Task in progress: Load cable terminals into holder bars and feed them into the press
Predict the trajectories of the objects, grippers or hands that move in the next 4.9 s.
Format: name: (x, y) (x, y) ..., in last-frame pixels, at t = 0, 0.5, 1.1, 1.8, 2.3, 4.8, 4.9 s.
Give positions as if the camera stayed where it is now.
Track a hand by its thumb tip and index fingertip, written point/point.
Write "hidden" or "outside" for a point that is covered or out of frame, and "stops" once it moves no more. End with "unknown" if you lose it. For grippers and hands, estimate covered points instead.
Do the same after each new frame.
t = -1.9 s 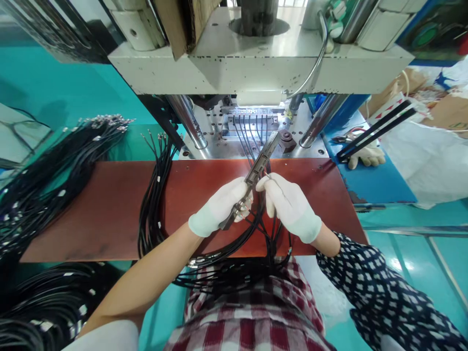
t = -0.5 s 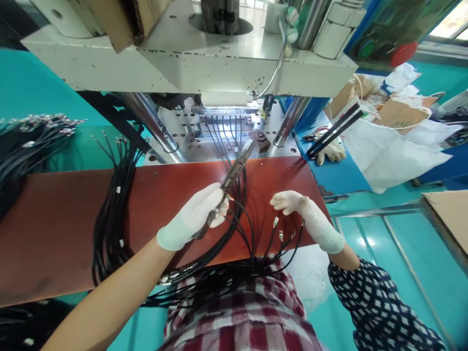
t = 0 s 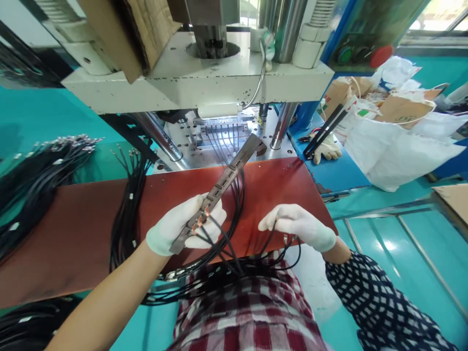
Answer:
slotted metal holder bar: (217, 193) (220, 193) (224, 195) (209, 200) (206, 197) (117, 185) (171, 189)
bunch of black cables with terminals: (234, 273) (227, 277) (227, 272) (246, 269) (223, 284) (235, 300) (233, 291)
left hand: (206, 196)/(208, 217) (215, 204)/(225, 201) (223, 208)/(229, 185) (204, 208)/(214, 196) (198, 208)/(215, 191) (126, 206)/(160, 195) (158, 195)/(181, 176)
right hand: (273, 221)/(268, 225) (231, 202)/(237, 214) (227, 200)/(233, 211) (309, 236)/(306, 232) (266, 192)/(257, 199) (290, 186)/(282, 175) (253, 180)/(248, 173)

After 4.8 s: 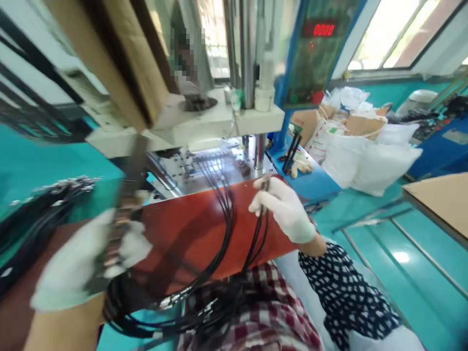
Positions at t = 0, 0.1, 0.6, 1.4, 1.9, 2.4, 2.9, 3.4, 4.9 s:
slotted metal holder bar: (124, 210) (168, 210) (201, 204) (204, 208) (192, 213) (194, 217) (196, 220) (204, 216) (176, 208)
bunch of black cables with terminals: (223, 297) (223, 295) (215, 293) (211, 296) (210, 296) (215, 294) (213, 294) (214, 294) (219, 296)
left hand: (132, 226)/(158, 217) (157, 215)/(176, 199) (194, 214)/(207, 198) (198, 212)/(215, 202) (187, 209)/(205, 219) (189, 216)/(209, 212) (189, 218)/(210, 208) (202, 226)/(213, 207) (173, 206)/(190, 205)
right hand: (260, 195)/(256, 188) (235, 194)/(232, 190) (224, 198)/(224, 207) (218, 199)/(226, 210) (230, 205)/(226, 205) (228, 212)/(229, 208) (229, 206)/(230, 210) (222, 203)/(228, 212) (263, 223)/(262, 229)

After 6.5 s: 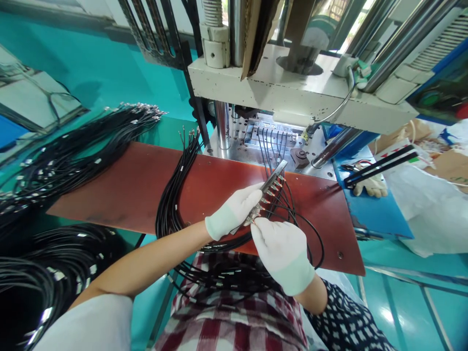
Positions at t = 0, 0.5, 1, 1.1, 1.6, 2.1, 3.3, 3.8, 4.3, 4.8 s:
slotted metal holder bar: (262, 192) (268, 197) (272, 198) (272, 198) (273, 200) (275, 200) (268, 205) stops
bunch of black cables with terminals: (241, 281) (241, 279) (248, 279) (250, 278) (251, 278) (257, 279) (265, 277) stops
left hand: (263, 190)/(270, 184) (270, 197)/(280, 186) (270, 201)/(279, 191) (270, 203)/(279, 190) (274, 202)/(284, 188) (275, 206)/(286, 190) (270, 211)/(278, 194) (269, 212)/(276, 194) (269, 212)/(278, 193) (278, 208)/(289, 195)
right hand: (267, 241)/(258, 233) (259, 231)/(258, 231) (269, 224)/(269, 229) (269, 225)/(269, 232) (275, 219)/(274, 225) (282, 218)/(279, 216) (292, 207)/(291, 209) (296, 203)/(295, 204) (301, 200)/(300, 198) (310, 192)/(306, 188)

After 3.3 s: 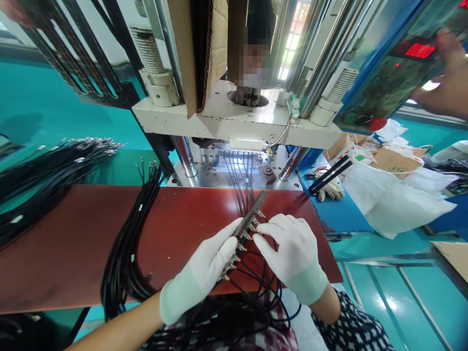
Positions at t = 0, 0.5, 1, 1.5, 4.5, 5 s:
slotted metal holder bar: (238, 155) (238, 155) (238, 155) (238, 155) hidden (229, 187)
bunch of black cables with terminals: (249, 314) (250, 312) (250, 313) (248, 310) hidden (261, 246)
right hand: (260, 230)/(260, 232) (263, 225)/(263, 225) (267, 220)/(267, 219) (275, 209)/(272, 206) unknown

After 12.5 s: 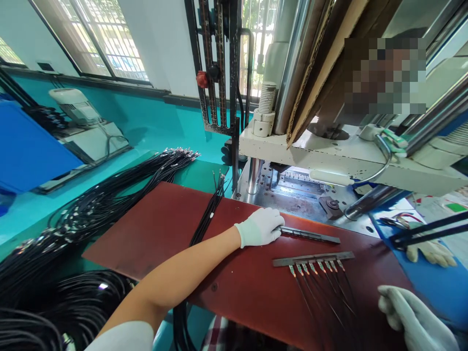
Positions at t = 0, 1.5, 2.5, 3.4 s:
right hand: (392, 291)/(381, 289) (349, 273)/(351, 276) (361, 256)/(357, 254) (423, 305)/(416, 308)

